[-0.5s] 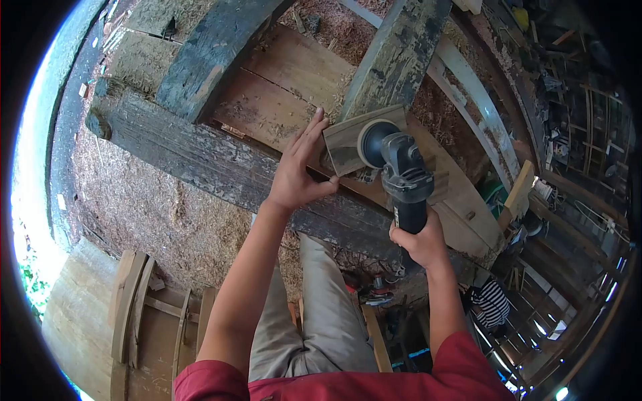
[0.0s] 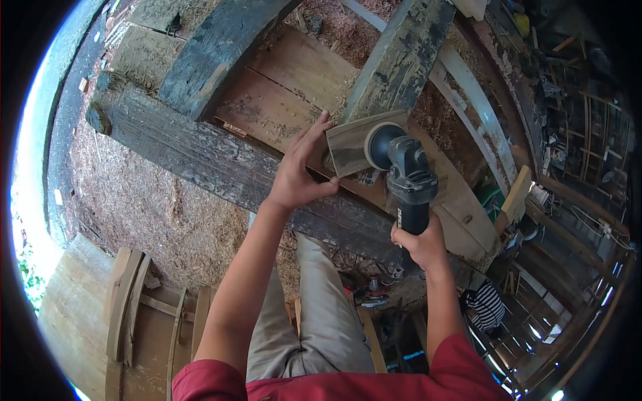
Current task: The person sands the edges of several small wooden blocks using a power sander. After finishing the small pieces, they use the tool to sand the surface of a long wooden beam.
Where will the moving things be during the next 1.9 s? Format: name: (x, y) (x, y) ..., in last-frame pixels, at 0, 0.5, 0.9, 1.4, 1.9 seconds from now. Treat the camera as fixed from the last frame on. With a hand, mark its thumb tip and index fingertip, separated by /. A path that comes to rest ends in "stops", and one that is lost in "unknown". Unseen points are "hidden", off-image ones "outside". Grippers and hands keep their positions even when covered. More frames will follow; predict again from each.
black and grey power sander: (407, 180) (401, 184) (418, 186) (421, 162) (426, 173)
right hand: (393, 231)/(397, 218) (392, 234)/(397, 220) (404, 233)/(409, 223) (409, 213)/(410, 207) (414, 223)/(415, 215)

